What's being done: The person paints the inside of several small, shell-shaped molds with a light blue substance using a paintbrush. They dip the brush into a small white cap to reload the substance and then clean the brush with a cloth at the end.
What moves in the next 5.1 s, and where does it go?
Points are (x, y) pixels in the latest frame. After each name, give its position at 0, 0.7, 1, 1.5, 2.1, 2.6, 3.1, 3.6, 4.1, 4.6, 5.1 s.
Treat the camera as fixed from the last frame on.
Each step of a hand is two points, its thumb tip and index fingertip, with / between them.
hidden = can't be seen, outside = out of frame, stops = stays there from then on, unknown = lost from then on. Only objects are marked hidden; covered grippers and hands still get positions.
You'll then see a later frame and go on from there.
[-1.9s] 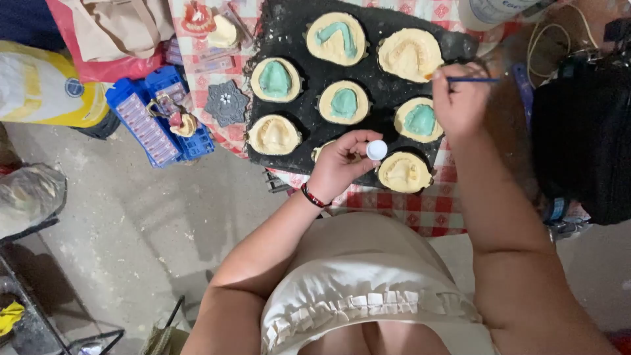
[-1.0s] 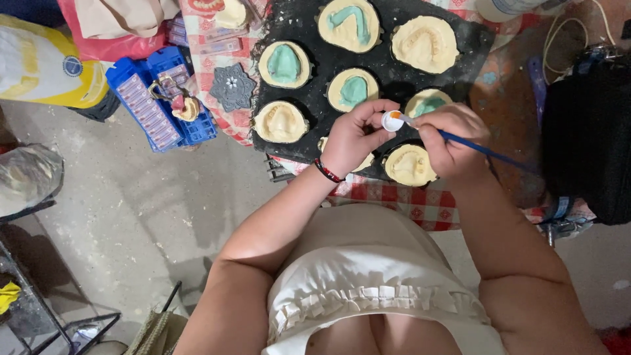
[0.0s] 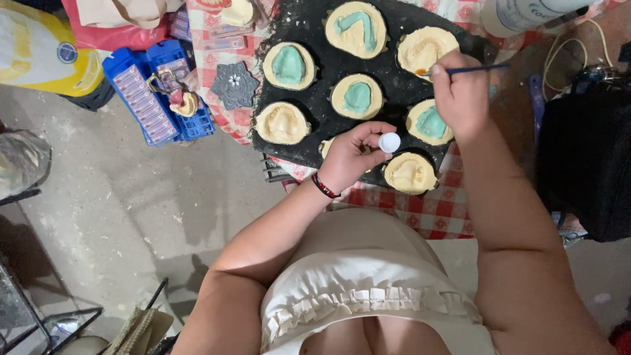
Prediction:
blue paintbrush: (463, 70) (475, 78) (453, 54) (462, 15) (462, 30) (464, 38) (440, 175) (451, 165) (484, 59) (468, 53) (466, 62)
right hand: (439, 65)/(439, 73) (459, 66)/(449, 67) (438, 48)/(433, 59) (435, 17)/(428, 22) (435, 27)/(430, 34) (446, 29)/(442, 35) (406, 156)/(403, 154) (409, 148)/(399, 150) (453, 46)/(441, 55) (448, 33)/(441, 34) (447, 43)/(449, 51)

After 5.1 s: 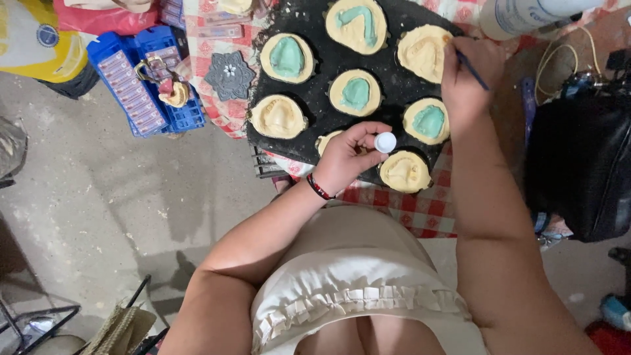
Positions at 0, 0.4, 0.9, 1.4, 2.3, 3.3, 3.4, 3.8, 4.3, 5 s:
blue paintbrush: (465, 62) (470, 51) (492, 20) (526, 51) (471, 141) (469, 38) (470, 33) (452, 23) (493, 18) (456, 31)
left hand: (386, 157)/(388, 131) (386, 157)/(388, 130) (386, 158)/(389, 133) (392, 147)/(394, 121) (394, 145)/(393, 121) (384, 150)/(383, 124) stops
right hand: (449, 43)/(449, 51) (454, 34)/(448, 42) (468, 13)/(457, 24) (498, 40)/(490, 46) (421, 131)/(410, 135) (451, 51)/(455, 60) (455, 34)/(475, 67) (443, 31)/(466, 51) (466, 19)/(470, 33) (436, 30)/(441, 34)

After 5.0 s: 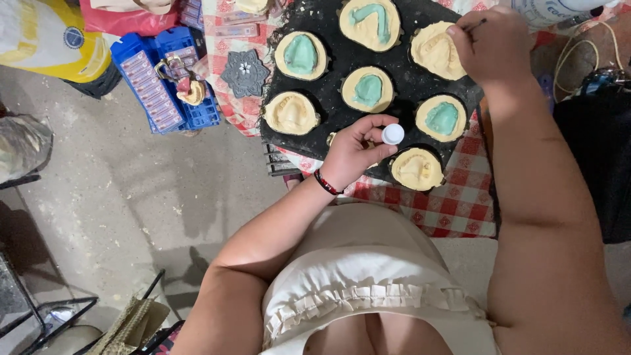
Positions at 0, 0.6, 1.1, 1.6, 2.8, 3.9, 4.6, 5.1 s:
blue paintbrush: (471, 28) (515, 128) (470, 162) (502, 137) (489, 59) (489, 74) (493, 95) (476, 176)
small white cap: (392, 134) (396, 126) (399, 133) (390, 128) (395, 143) (396, 146) (398, 143) (407, 136)
left hand: (395, 149)/(395, 123) (398, 142)/(399, 115) (404, 144)/(403, 119) (394, 140)/(389, 116) (397, 157)/(397, 134) (398, 160)/(399, 137) (398, 156)/(399, 133) (413, 150)/(413, 122)
right hand: (451, 27)/(456, 31) (474, 114)/(455, 114) (424, 140)/(416, 142) (457, 126)/(443, 118) (470, 40)/(460, 54) (483, 53)/(479, 66) (479, 74)/(468, 79) (434, 152)/(426, 149)

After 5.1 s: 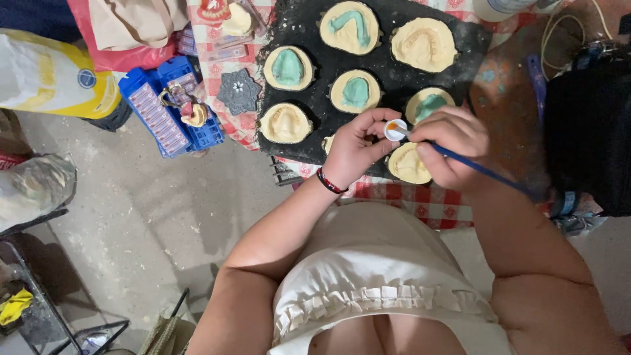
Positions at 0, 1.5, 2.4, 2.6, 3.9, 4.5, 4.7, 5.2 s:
blue paintbrush: (461, 160) (444, 9) (422, 6) (429, 8) (497, 153) outside outside (585, 42)
small white cap: (395, 130) (378, 136) (377, 138) (377, 140) (383, 131) (377, 138) (381, 128) (421, 102)
translucent plastic bottle: (503, 7) (503, 7) (503, 7) (503, 7) (503, 7) outside outside (548, 30)
left hand: (403, 142)/(399, 115) (381, 152)/(380, 128) (380, 153)/(378, 130) (380, 154)/(379, 131) (391, 145)/(386, 120) (379, 154)/(380, 123) (383, 144)/(386, 115) (423, 122)/(431, 82)
right hand: (417, 142)/(411, 140) (431, 22)/(425, 27) (419, 30)/(415, 38) (415, 23)/(407, 23) (450, 138)/(434, 133) outside outside (464, 78)/(541, 40)

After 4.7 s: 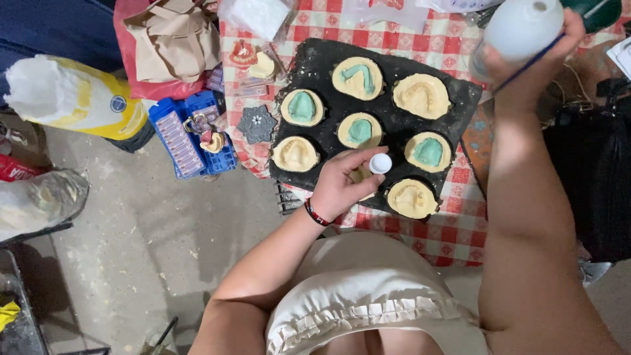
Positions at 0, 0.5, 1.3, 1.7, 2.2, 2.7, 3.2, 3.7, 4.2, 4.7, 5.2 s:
blue paintbrush: (534, 57) (544, 104) (544, 110) (548, 110) (539, 114) (556, 58) (560, 71) (446, 197) (489, 104) (453, 65) (450, 62)
small white cap: (381, 164) (414, 143) (408, 148) (410, 149) (417, 149) (377, 160) (384, 154) (395, 156) (386, 151) (381, 153) (382, 155)
translucent plastic bottle: (518, 35) (510, 89) (522, 83) (524, 82) (499, 104) (522, 41) (506, 50) stops
left hand: (382, 178)/(385, 152) (415, 159)/(422, 127) (409, 164)/(414, 132) (413, 164)/(416, 132) (418, 165)/(423, 135) (381, 176)/(378, 145) (388, 169)/(388, 141) (402, 167)/(399, 141) (390, 163)/(388, 140) (385, 167)/(383, 143) (386, 169)/(384, 144)
right hand: (488, 49)/(563, 12) (451, 126)/(508, 100) (471, 124)/(504, 103) (481, 118)/(507, 105) (453, 138)/(513, 102) (507, 48)/(576, 18) (558, 62)/(592, 28) (418, 182)/(411, 176) (469, 101)/(463, 98) (438, 75)/(433, 84) (437, 77)/(444, 95)

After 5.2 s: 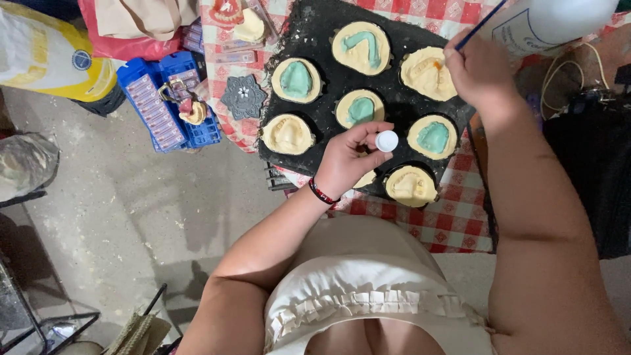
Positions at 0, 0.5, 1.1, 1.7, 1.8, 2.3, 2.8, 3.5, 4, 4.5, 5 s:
blue paintbrush: (470, 34) (492, 77) (474, 170) (480, 55) (481, 61) (486, 75) (489, 63) (499, 46) (482, 40) (432, 43) (467, 31)
small white cap: (386, 141) (393, 137) (400, 135) (394, 139) (395, 140) (397, 142) (395, 142) (397, 146) (396, 147) (396, 148) (392, 143)
left hand: (390, 157)/(390, 129) (396, 152)/(397, 126) (406, 151)/(404, 122) (398, 155)/(397, 128) (399, 155)/(398, 128) (400, 158)/(401, 131) (398, 157)/(398, 129) (400, 162)/(401, 134) (399, 163)/(400, 134) (399, 164)/(400, 135) (396, 159)/(396, 130)
right hand: (453, 50)/(458, 73) (467, 74)/(456, 84) (432, 158)/(426, 150) (456, 58)/(453, 71) (455, 62)/(455, 69) (462, 77)/(457, 81) (463, 68)/(460, 73) (466, 53)/(462, 51) (453, 50)/(449, 53) (422, 59)/(418, 62) (450, 51)/(447, 54)

